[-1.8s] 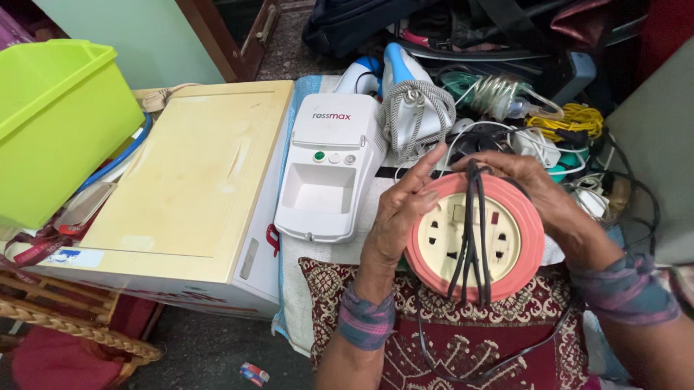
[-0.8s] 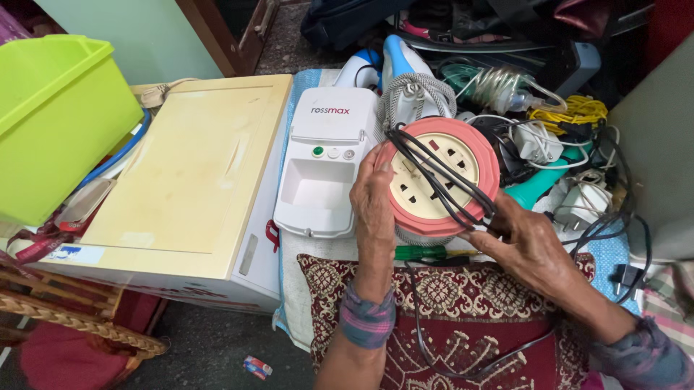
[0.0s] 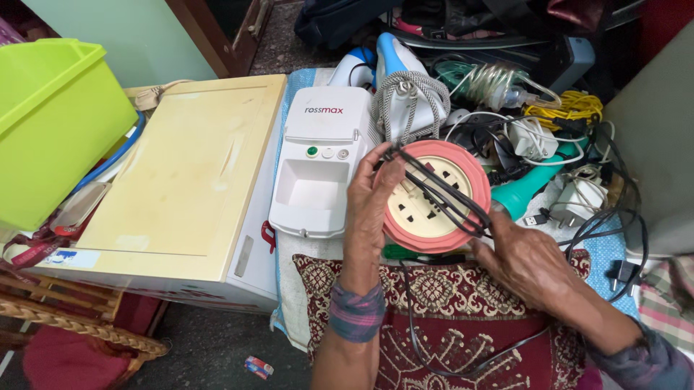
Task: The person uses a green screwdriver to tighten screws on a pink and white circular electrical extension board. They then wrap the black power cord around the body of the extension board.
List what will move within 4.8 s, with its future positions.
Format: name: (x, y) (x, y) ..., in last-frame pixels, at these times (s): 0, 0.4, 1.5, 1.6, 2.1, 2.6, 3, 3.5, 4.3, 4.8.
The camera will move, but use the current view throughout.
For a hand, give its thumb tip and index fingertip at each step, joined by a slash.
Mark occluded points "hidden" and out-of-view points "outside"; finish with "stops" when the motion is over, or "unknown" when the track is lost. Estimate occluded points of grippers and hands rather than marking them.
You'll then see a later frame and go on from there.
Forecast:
pink and white round extension board with black cord: (432, 196) (402, 186) (432, 205) (431, 207) (410, 190) (415, 192) (423, 195) (435, 188) (432, 195) (431, 207)
left hand: (401, 166)/(390, 146) (361, 156)/(349, 145) (415, 176)/(394, 152) (423, 181)/(406, 154) (382, 167)/(371, 141) (384, 168)/(373, 139) (371, 152)/(379, 143) (412, 185)/(395, 164) (397, 184)/(395, 153) (406, 182)/(399, 157)
right hand: (478, 245)/(489, 223) (509, 259)/(509, 250) (448, 202)/(451, 173) (448, 206)/(451, 175) (479, 220)/(456, 221) (485, 255)/(494, 222) (467, 198)/(456, 209) (472, 183)/(463, 196) (472, 164)/(463, 143) (408, 177)/(410, 134)

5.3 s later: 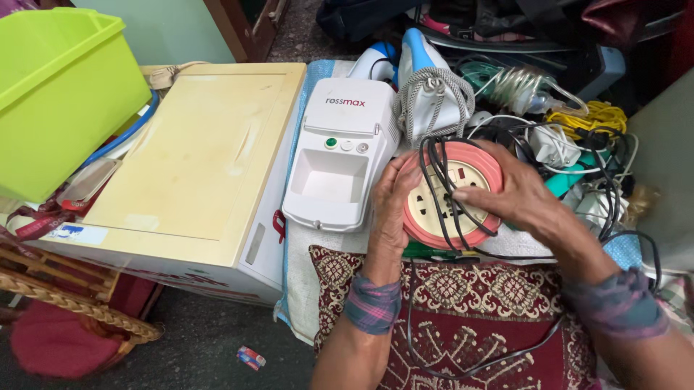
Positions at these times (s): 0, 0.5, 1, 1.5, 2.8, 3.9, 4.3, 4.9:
pink and white round extension board with black cord: (450, 195) (460, 198) (445, 174) (403, 158) (424, 175) (429, 174) (430, 180) (447, 174)
left hand: (417, 172)/(413, 150) (457, 178)/(444, 150) (416, 158)/(402, 135) (378, 149)/(356, 131) (410, 162)/(385, 132) (397, 160)/(381, 138) (393, 158)/(381, 141) (409, 169)/(398, 138)
right hand: (455, 194)/(469, 146) (466, 173)/(471, 143) (519, 167)/(492, 161) (516, 276)/(511, 261) (535, 266)/(531, 244) (522, 171)/(503, 167) (480, 176)/(455, 164) (511, 162)/(470, 157)

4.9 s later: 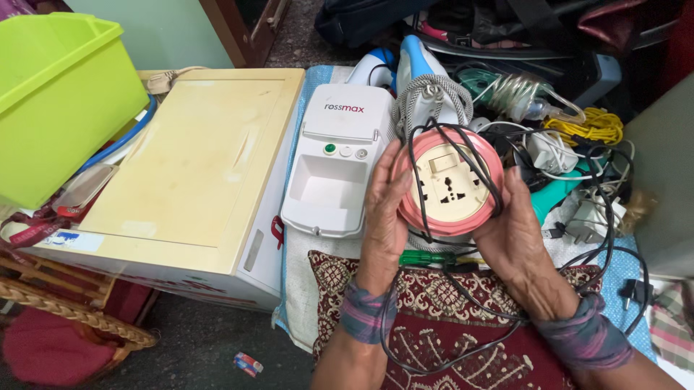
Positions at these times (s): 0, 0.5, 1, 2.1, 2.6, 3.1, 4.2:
pink and white round extension board with black cord: (447, 180) (422, 175) (420, 175) (421, 172) (437, 172) (448, 168) (455, 165)
left hand: (409, 174)/(398, 143) (364, 170)/(367, 148) (367, 170)/(368, 151) (393, 175)/(370, 151) (440, 175)/(368, 156) (424, 175)/(393, 148) (447, 194)/(397, 141)
right hand: (511, 169)/(470, 162) (459, 220)/(475, 192) (446, 224)/(471, 208) (450, 210)/(469, 181) (455, 209)/(490, 157) (446, 229)/(493, 159) (464, 216)/(495, 165)

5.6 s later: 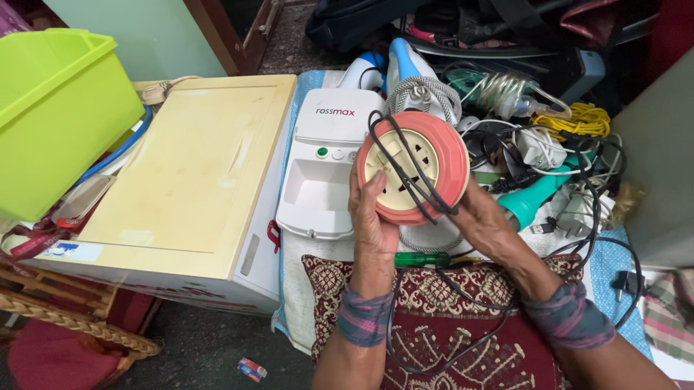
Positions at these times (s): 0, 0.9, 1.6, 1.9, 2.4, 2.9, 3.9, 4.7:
pink and white round extension board with black cord: (412, 168) (445, 188) (426, 183) (416, 177) (342, 155) (427, 207) (357, 159) (431, 217)
left hand: (379, 175)/(370, 146) (405, 187)/(397, 153) (390, 184)/(385, 152) (384, 183)/(373, 152) (327, 166)/(285, 148) (402, 204)/(396, 152) (332, 169)/(310, 151) (403, 207)/(408, 161)
right hand: (437, 205)/(436, 168) (447, 168)/(429, 152) (423, 161)/(414, 158) (410, 172)/(405, 174) (482, 229)/(479, 217) (462, 180)/(467, 155) (453, 253)/(449, 240) (462, 195)/(461, 177)

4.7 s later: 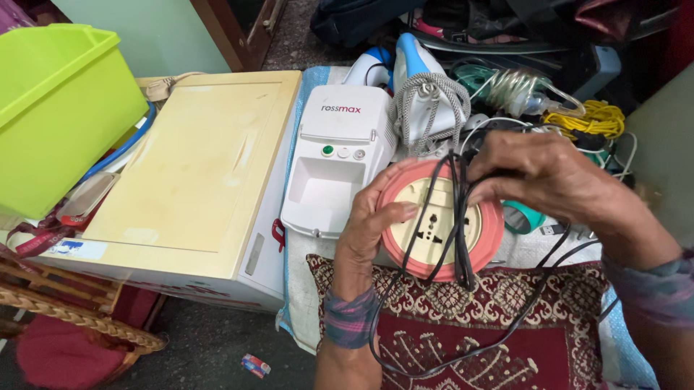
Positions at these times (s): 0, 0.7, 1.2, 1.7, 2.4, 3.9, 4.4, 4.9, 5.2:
pink and white round extension board with black cord: (439, 220) (412, 181) (396, 173) (384, 173) (397, 177) (393, 175) (417, 166) (417, 176) (420, 178)
left hand: (410, 209)/(415, 160) (363, 180)/(374, 147) (359, 179)/(354, 156) (354, 186)/(336, 166) (366, 185)/(346, 166) (363, 177)/(341, 143) (385, 178)/(375, 140) (377, 178)/(386, 147) (375, 178)/(386, 144)
right hand: (472, 198)/(471, 179) (452, 174)/(443, 183) (456, 186)/(447, 154) (446, 187)/(410, 179) (430, 207)/(400, 217) (495, 146)/(493, 119) (459, 155)/(439, 125) (480, 137)/(468, 141) (451, 111)/(451, 108)

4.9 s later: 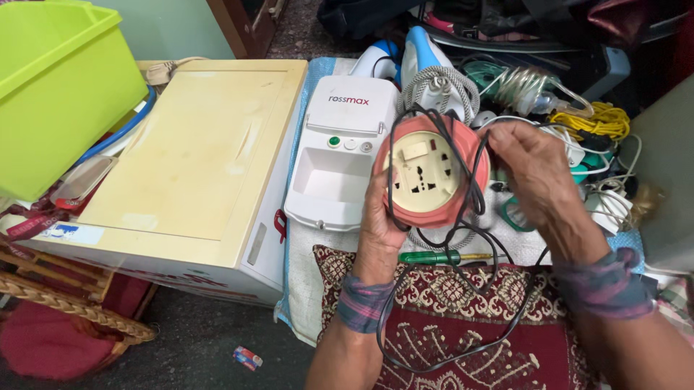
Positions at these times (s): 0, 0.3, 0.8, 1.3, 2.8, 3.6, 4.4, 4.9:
pink and white round extension board with black cord: (429, 171) (432, 173) (417, 167) (373, 157) (421, 168) (457, 200) (356, 167) (233, 155)
left hand: (390, 171)/(399, 140) (388, 171)/(399, 137) (378, 167)/(388, 143) (342, 170)/(353, 148) (390, 171)/(382, 132) (424, 188)/(423, 144) (316, 169)/(326, 133) (209, 173)/(218, 136)
right hand: (496, 134)/(482, 137) (468, 106)/(467, 103) (505, 106)/(494, 110) (481, 210)/(472, 194) (534, 229)/(532, 205) (597, 99)/(587, 98) (576, 116)/(615, 52) (519, 198)/(509, 167)

